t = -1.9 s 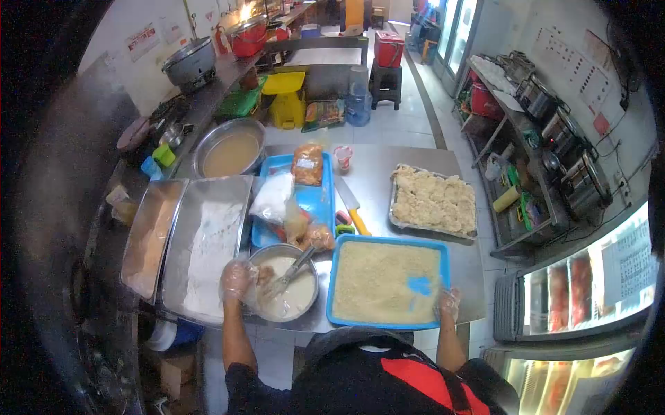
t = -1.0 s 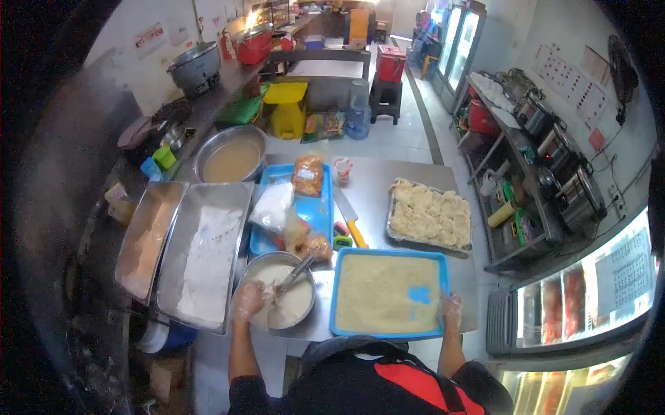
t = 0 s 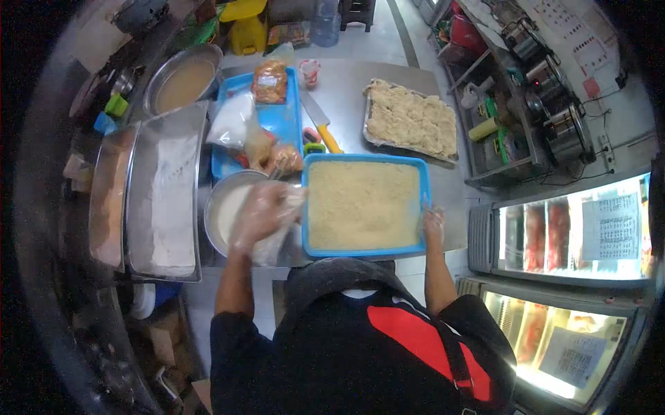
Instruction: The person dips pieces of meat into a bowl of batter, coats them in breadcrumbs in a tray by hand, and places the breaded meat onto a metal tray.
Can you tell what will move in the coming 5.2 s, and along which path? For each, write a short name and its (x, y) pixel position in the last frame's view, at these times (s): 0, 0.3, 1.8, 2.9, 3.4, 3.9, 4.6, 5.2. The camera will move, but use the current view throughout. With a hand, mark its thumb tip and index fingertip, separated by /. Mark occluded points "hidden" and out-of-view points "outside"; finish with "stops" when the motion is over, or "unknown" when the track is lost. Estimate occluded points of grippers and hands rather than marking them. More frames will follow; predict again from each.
piece of meat: (293, 203) (362, 202) (360, 209) (353, 206) (355, 204) (356, 204) (384, 178) (448, 111)
left hand: (307, 202)/(300, 206) (314, 196)/(311, 193) (238, 229)/(238, 227) (239, 226)/(240, 226) (242, 225)/(242, 225) (243, 224)/(242, 228) (239, 233)/(239, 230) (238, 236)/(237, 231)
right hand: (426, 217)/(426, 204) (389, 218)/(415, 198) (365, 209)/(368, 199) (333, 212)/(348, 181) (352, 207)/(360, 201) (358, 219)/(356, 201) (391, 174)/(393, 171) (454, 107)/(454, 102)

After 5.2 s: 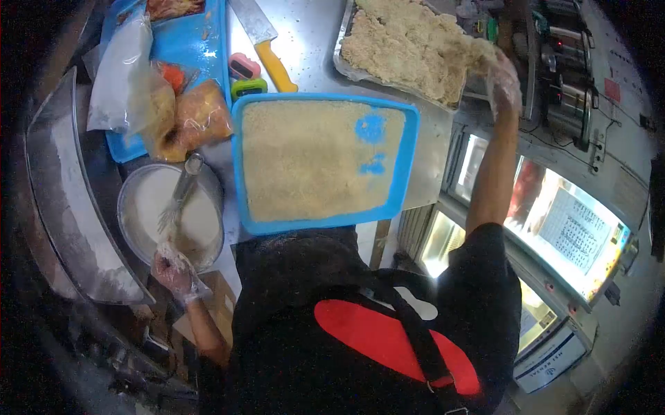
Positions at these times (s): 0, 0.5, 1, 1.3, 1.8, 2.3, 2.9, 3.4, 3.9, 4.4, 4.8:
piece of meat: (473, 55) (453, 61) hidden hidden hidden hidden hidden hidden hidden hidden hidden
piece of meat: hidden hidden hidden hidden hidden hidden (188, 251) (175, 253) (174, 282) (161, 285) (168, 246)
left hand: (170, 251)/(167, 241) (169, 251)/(168, 244) (175, 250)/(170, 243) (191, 242)/(184, 242) (188, 246)/(183, 243) (188, 265)/(178, 264) (193, 252)/(183, 254) (177, 256)/(167, 253) (170, 289)/(155, 285) (152, 291)/(145, 287) (181, 254)/(171, 253)
right hand: (487, 59)/(486, 49) (469, 67)/(470, 57) (429, 144)/(436, 138) (397, 176)/(411, 168) (396, 178)/(405, 169) (406, 178)/(415, 166) (395, 187)/(407, 176) (396, 178)/(403, 173) (398, 178)/(407, 168) (392, 172)/(405, 164) (398, 178)/(406, 162)

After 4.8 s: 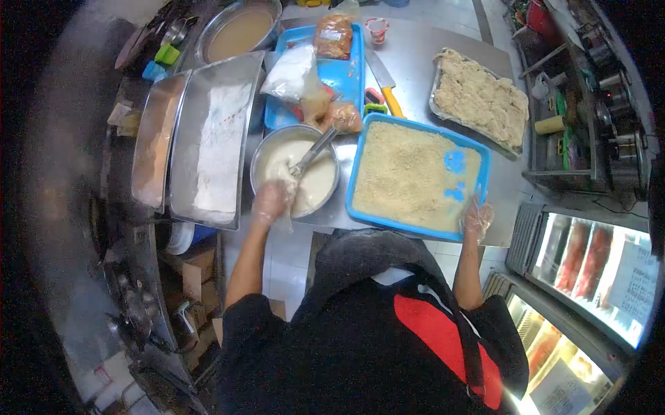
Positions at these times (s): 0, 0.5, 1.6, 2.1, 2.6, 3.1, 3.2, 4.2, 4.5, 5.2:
piece of meat: (285, 183) (284, 196) (295, 195) (291, 191) (293, 187) (298, 180) (297, 181) (296, 170) (301, 169) (303, 163)
metal whisk: (311, 154) (311, 154) (311, 154) (304, 152) (303, 153) (305, 147) (304, 148) (300, 142) stops
left hand: (292, 193)/(283, 191) (270, 187)/(266, 187) (280, 191)/(277, 190) (282, 187)/(274, 185) (282, 190)/(273, 187) (282, 177)/(276, 174) (280, 175)/(274, 172) (277, 172)/(274, 173) (287, 166)/(280, 168) (296, 150)/(287, 151)
right hand: (474, 204)/(481, 192) (472, 205)/(478, 195) (472, 206)/(477, 195) (474, 205)/(480, 193) (488, 207)/(487, 196) (481, 206)/(482, 196) (477, 204)/(482, 196) (472, 198)/(481, 204) (473, 202)/(481, 204) (475, 210)/(482, 196)

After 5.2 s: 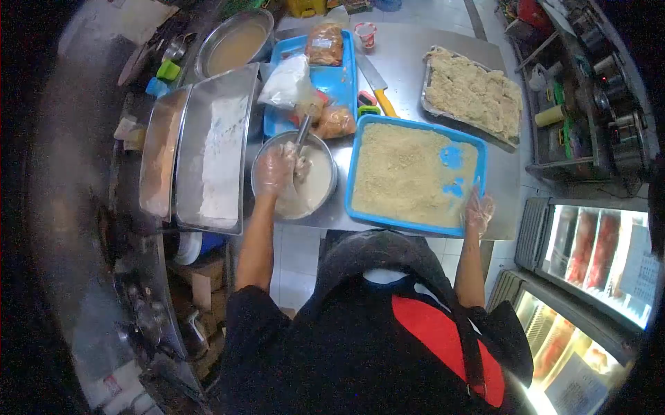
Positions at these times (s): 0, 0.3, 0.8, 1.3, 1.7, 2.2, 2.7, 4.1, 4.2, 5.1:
piece of meat: (299, 166) (299, 165) (296, 170) (290, 171) (283, 184) (281, 182) (279, 177) (369, 172) (392, 178) (389, 180)
left hand: (292, 154)/(284, 155) (289, 153)/(282, 151) (284, 162)/(277, 162) (276, 163)/(269, 164) (268, 166)/(265, 166) (269, 164)/(263, 168) (269, 167)/(263, 168) (370, 169)/(360, 165) (369, 186)/(360, 179) (285, 186)/(286, 186)
right hand: (475, 204)/(481, 189) (473, 205)/(479, 191) (472, 201)/(480, 193) (474, 198)/(480, 196) (481, 202)/(482, 196) (483, 199)/(486, 192) (487, 203)/(488, 190) (471, 193)/(487, 188) (441, 200)/(465, 181) (391, 178)/(401, 174)

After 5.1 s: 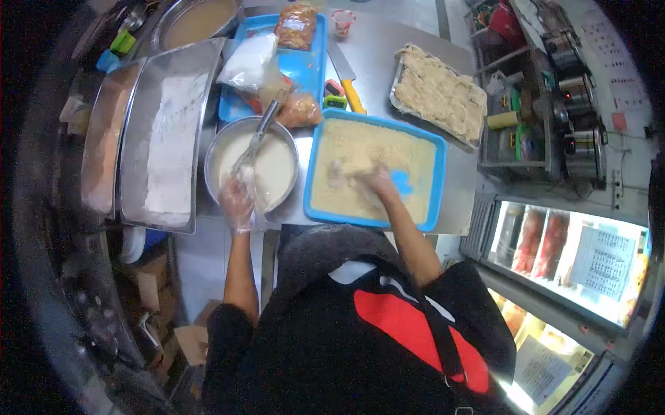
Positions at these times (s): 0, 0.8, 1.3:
piece of meat: (351, 174) (367, 175) (367, 171)
right hand: (355, 173)/(365, 169) (381, 191)/(400, 174) (393, 158)/(405, 146)

